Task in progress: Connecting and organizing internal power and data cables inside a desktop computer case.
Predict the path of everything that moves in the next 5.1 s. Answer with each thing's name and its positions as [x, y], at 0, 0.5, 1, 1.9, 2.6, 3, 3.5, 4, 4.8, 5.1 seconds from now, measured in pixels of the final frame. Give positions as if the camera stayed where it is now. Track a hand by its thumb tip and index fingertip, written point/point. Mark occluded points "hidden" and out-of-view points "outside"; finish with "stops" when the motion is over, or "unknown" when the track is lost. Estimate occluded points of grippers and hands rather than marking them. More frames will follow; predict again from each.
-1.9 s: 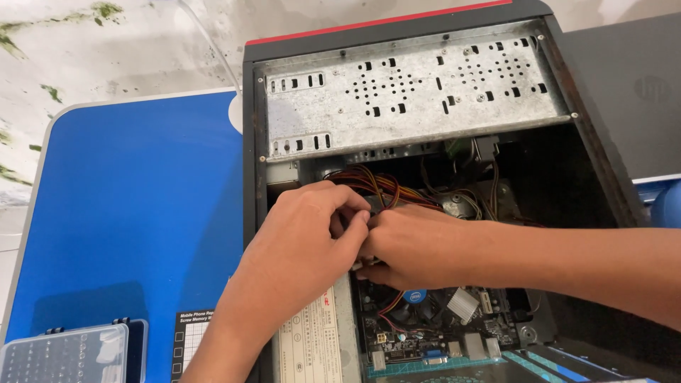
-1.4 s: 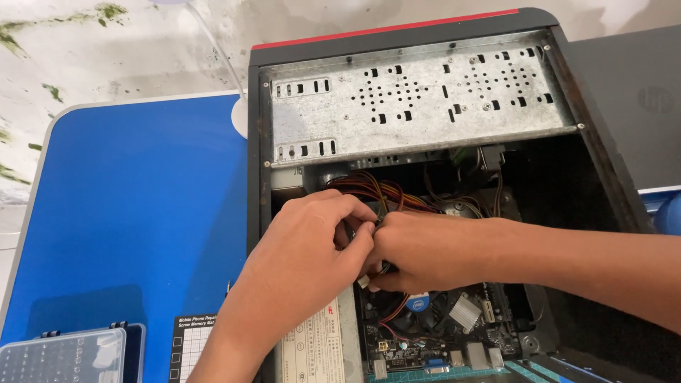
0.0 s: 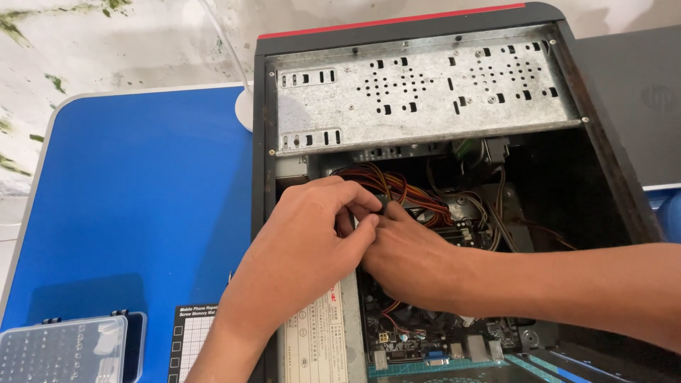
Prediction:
right hand: [392, 262]/[374, 263] [386, 261]/[387, 275] [372, 261]/[390, 273] [382, 264]/[385, 261] [364, 244]/[361, 234] [381, 252]/[371, 251] [379, 253]/[358, 248] [376, 253]/[370, 252] [371, 250]/[363, 246] [370, 251]/[356, 243]

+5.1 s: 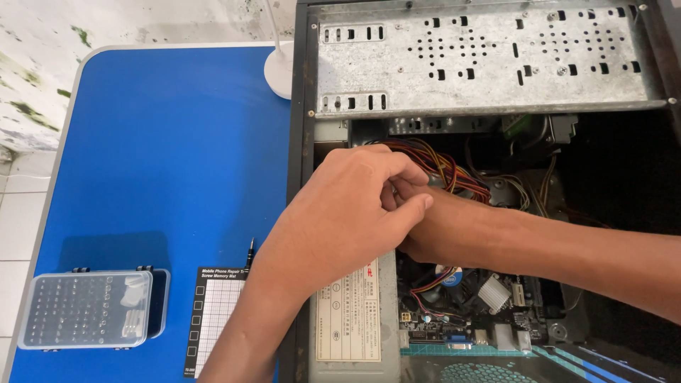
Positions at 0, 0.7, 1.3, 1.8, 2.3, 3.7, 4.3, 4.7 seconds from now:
bundle of multicolored power cables: [433, 162] [436, 165] [436, 162] [436, 163] [460, 182] [443, 170] [445, 167] [435, 159]
left hand: [424, 197]/[426, 189] [424, 200]/[428, 189] [428, 200]/[428, 192] [428, 206]/[428, 203] [445, 141]/[481, 110] [433, 106]/[491, 55] [436, 106]/[488, 55] [414, 103]/[485, 61]
right hand: [399, 229]/[385, 219] [401, 238]/[393, 229] [397, 235]/[391, 229] [398, 232]/[394, 227] [402, 238]/[402, 234] [398, 237]/[412, 237] [399, 249]/[416, 237] [449, 218]/[458, 227]

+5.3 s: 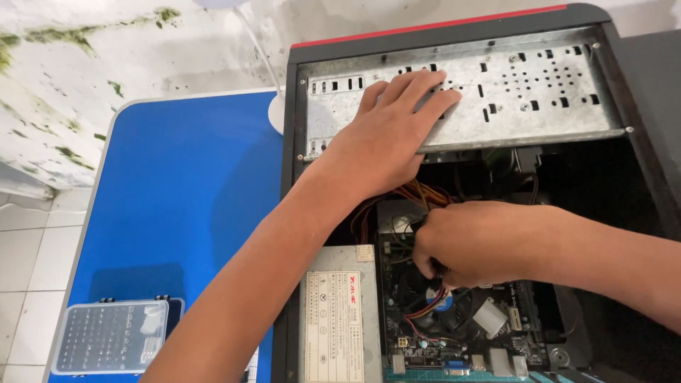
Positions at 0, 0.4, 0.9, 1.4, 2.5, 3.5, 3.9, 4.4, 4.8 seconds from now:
bundle of multicolored power cables: [420, 194] [410, 193] [442, 205] [458, 209] [432, 197] [439, 200] [429, 191] [431, 201] [437, 201]
yellow-black cable with black connector: hidden hidden [459, 160] [440, 157] [418, 111] [433, 145] [423, 208] [424, 215] [435, 226]
left hand: [407, 146]/[453, 99] [400, 152]/[452, 99] [412, 162]/[444, 129] [461, 179]/[456, 136] [459, 118]/[426, 157] [463, 150]/[403, 185] [458, 195]/[442, 187] [434, 229]/[438, 193] [421, 213]/[399, 205]
right hand: [452, 276]/[444, 284] [446, 247]/[439, 256] [441, 118]/[456, 155] [446, 135]/[427, 134] [450, 255]/[462, 232] [474, 221]/[485, 232] [465, 214]/[475, 214] [474, 211]/[483, 216] [471, 232]/[483, 228]

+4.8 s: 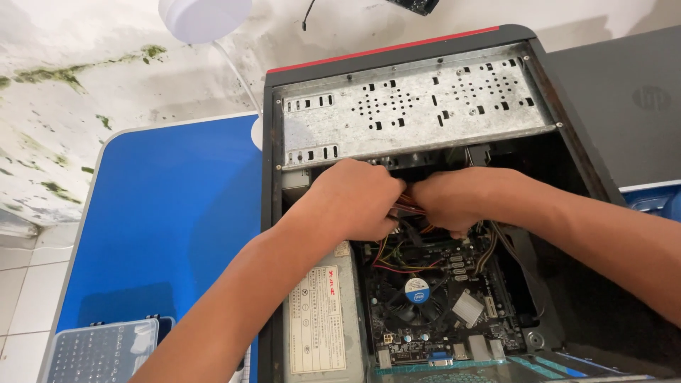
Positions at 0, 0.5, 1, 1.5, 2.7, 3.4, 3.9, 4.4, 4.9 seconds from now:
yellow-black cable with black connector: [405, 226] [407, 231] [406, 228] [406, 227] [409, 218] [422, 219] [413, 201] [406, 203] [411, 201]
left hand: [391, 214]/[372, 209] [392, 222]/[376, 204] [390, 219]/[378, 199] [380, 215]/[381, 200] [388, 212]/[389, 194] [408, 222]/[400, 217] [410, 209]/[405, 214] [406, 209]/[381, 219] [398, 205]/[389, 209]
right hand: [443, 231]/[453, 226] [435, 232]/[460, 236] [448, 239]/[459, 237] [478, 226]/[467, 215] [461, 226]/[450, 249] [433, 231]/[423, 223] [419, 228]/[405, 209] [419, 225]/[431, 232] [430, 224]/[435, 220]

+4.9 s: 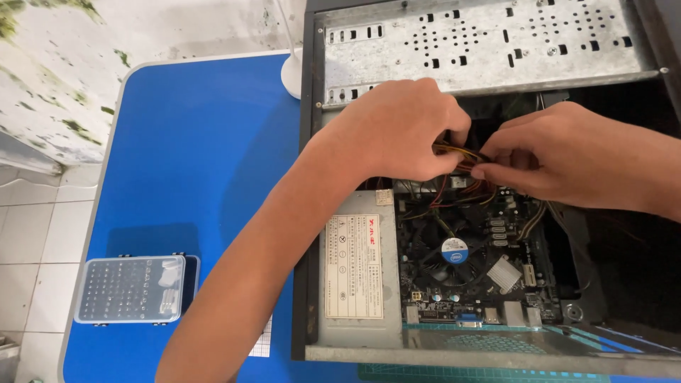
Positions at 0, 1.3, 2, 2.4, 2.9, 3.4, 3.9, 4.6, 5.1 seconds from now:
bundle of multicolored power cables: [460, 165] [463, 173] [464, 166] [463, 168] [461, 168] [464, 173] [458, 173] [425, 141] [430, 142]
yellow-black cable with black connector: [466, 152] [476, 129] [478, 121] [491, 121] [488, 117] [485, 129] [482, 143] [437, 189] [434, 200]
left hand: [454, 154]/[442, 158] [469, 135]/[462, 130] [467, 124]/[463, 126] [467, 118]/[466, 119] [472, 120]/[475, 113] [473, 131]/[471, 130] [461, 133]/[461, 139] [422, 183]/[420, 187] [424, 192]/[415, 177]
right hand: [484, 179]/[487, 177] [493, 147]/[512, 139] [493, 141]/[486, 153] [506, 119]/[482, 138] [489, 138]/[510, 173] [481, 155]/[495, 182] [471, 172]/[500, 198] [428, 219]/[465, 233] [426, 220]/[467, 237]

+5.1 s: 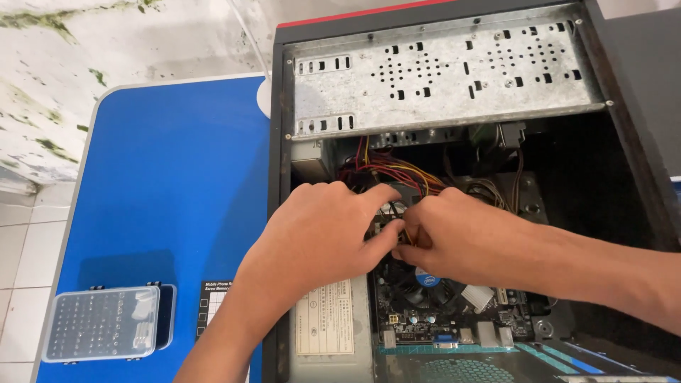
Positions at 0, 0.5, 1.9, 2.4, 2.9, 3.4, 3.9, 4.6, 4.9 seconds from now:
bundle of multicolored power cables: [399, 171] [393, 174] [409, 180] [409, 174] [413, 173] [407, 178] [389, 181] stops
yellow-black cable with black connector: [404, 229] [408, 220] [423, 170] [424, 162] [424, 160] [420, 156] [416, 171] [414, 164] [410, 215]
left hand: [394, 223]/[386, 205] [359, 159]/[362, 128] [377, 113]/[415, 99] [381, 114]/[417, 99] [379, 115]/[419, 96] [375, 117]/[415, 101] [376, 111]/[408, 105] [379, 121]/[406, 105] [371, 122]/[404, 108]
right hand: [398, 248]/[437, 265] [402, 240]/[434, 243] [449, 177]/[461, 181] [462, 165]/[465, 182] [463, 167]/[461, 175] [433, 165]/[466, 187] [420, 179]/[431, 211] [419, 170]/[431, 195] [421, 238]/[420, 250]

